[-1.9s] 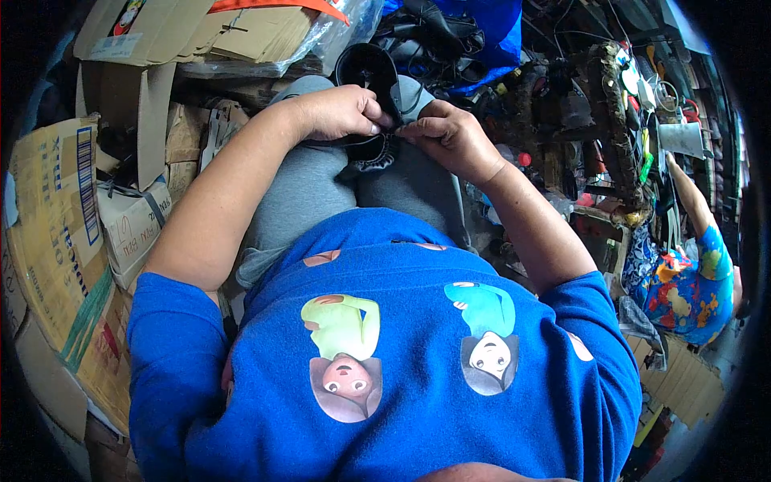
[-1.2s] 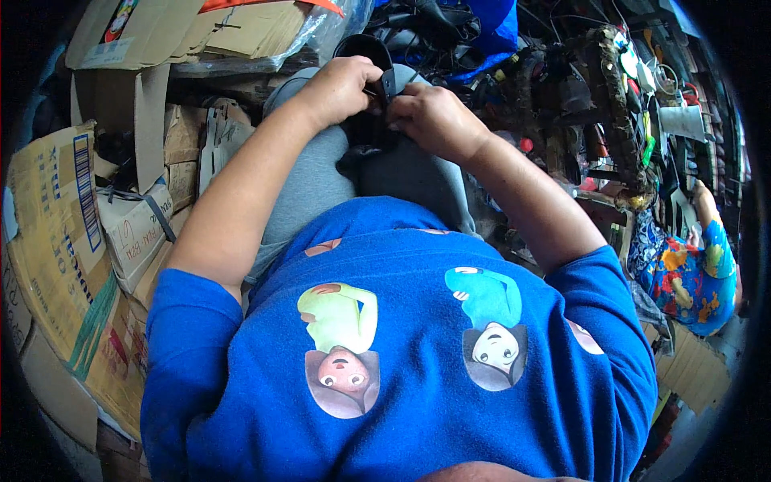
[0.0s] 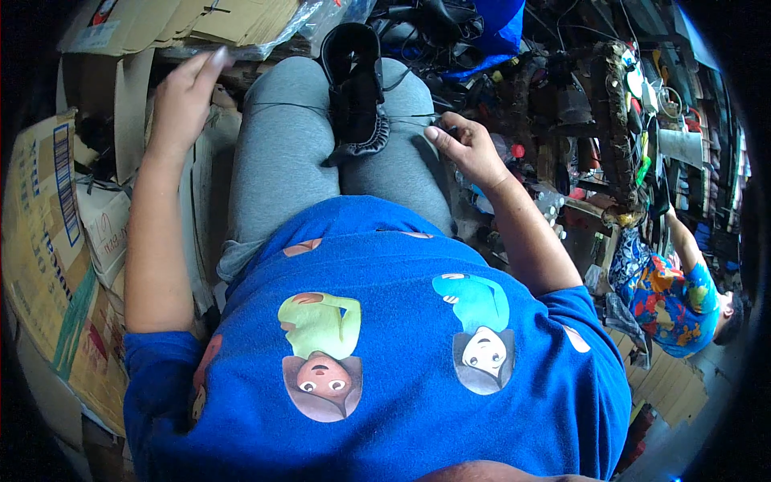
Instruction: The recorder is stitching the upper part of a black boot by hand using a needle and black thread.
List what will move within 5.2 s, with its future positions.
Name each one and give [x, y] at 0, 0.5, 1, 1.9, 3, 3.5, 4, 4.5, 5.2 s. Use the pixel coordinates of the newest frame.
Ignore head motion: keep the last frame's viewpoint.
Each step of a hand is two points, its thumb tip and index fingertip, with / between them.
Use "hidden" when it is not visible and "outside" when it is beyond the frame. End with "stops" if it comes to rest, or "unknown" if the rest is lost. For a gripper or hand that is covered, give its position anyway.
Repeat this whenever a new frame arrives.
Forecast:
black thread: [407, 116] [415, 132] [421, 167] [423, 176] [423, 175] [411, 172] [408, 172] [404, 175] [389, 177]
silver sewing needle: hidden hidden hidden [395, 124] [394, 118] [316, 132] [345, 134] [347, 141] [350, 123]
left hand: [226, 59]/[228, 83] [381, 91]/[379, 83] [385, 112]/[374, 90] [362, 124]/[380, 104] [378, 114]/[392, 107] [293, 136]/[319, 118] [321, 139]/[331, 129] [330, 147]/[338, 139] [327, 126]/[338, 120]
right hand: [423, 136]/[424, 133] [483, 116]/[459, 113] [400, 143]/[411, 139] [426, 141]/[411, 128] [415, 125]/[404, 117] [413, 139]/[394, 125] [407, 142]/[388, 126] [410, 139]/[385, 128] [403, 122]/[380, 118]

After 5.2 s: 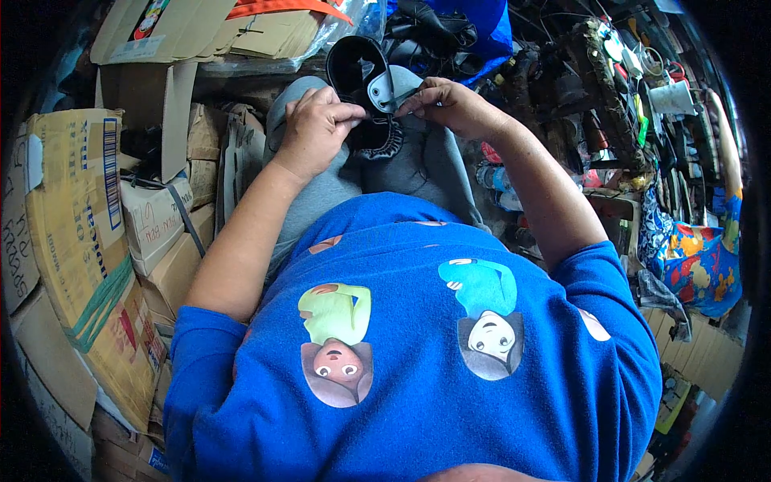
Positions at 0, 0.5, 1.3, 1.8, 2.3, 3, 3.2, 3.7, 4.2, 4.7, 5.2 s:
black thread: [412, 163] [410, 163] [409, 124] [404, 108] [418, 125] [420, 106] [422, 116] [394, 116] [400, 108] [421, 106] [424, 120]
silver sewing needle: hidden hidden hidden hidden hidden hidden hidden hidden [501, 77] [454, 89] [407, 105]
left hand: [353, 123]/[361, 117] [361, 119]/[365, 112] [384, 120]/[377, 106] [373, 124]/[361, 121] [371, 122]/[371, 119] [375, 123]/[379, 122] [376, 123]/[379, 121] [370, 125]/[373, 119] [261, 131]/[262, 132] [190, 152]/[200, 152] [389, 113]/[384, 93]
right hand: [417, 115]/[397, 113] [420, 117]/[396, 111] [408, 120]/[394, 102] [412, 111]/[420, 109] [439, 128]/[441, 128] [441, 87]/[441, 94] [436, 99]/[438, 102] [423, 112]/[419, 110] [517, 83]/[509, 86] [577, 95]/[567, 91] [422, 103]/[415, 97]

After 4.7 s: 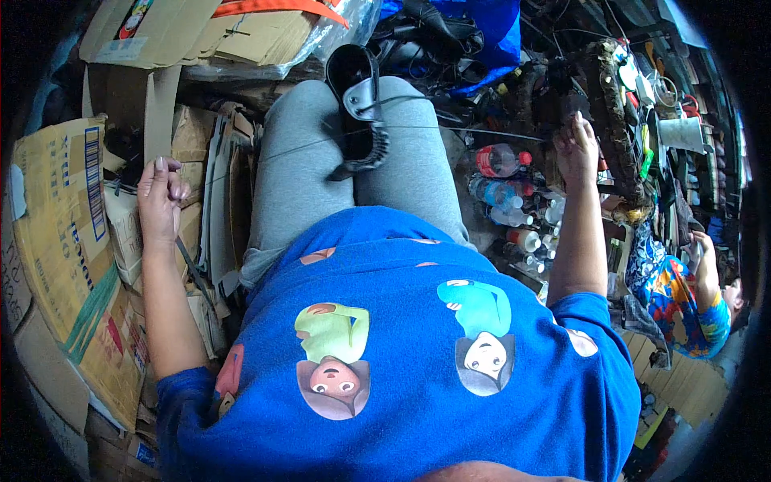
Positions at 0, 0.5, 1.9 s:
silver sewing needle: [448, 107] [397, 120] hidden
left hand: [172, 164]/[183, 162] [377, 129]/[374, 105] [365, 139]/[369, 133]
right hand: [577, 119]/[568, 113] [412, 119]/[405, 112] [397, 142]/[397, 139]

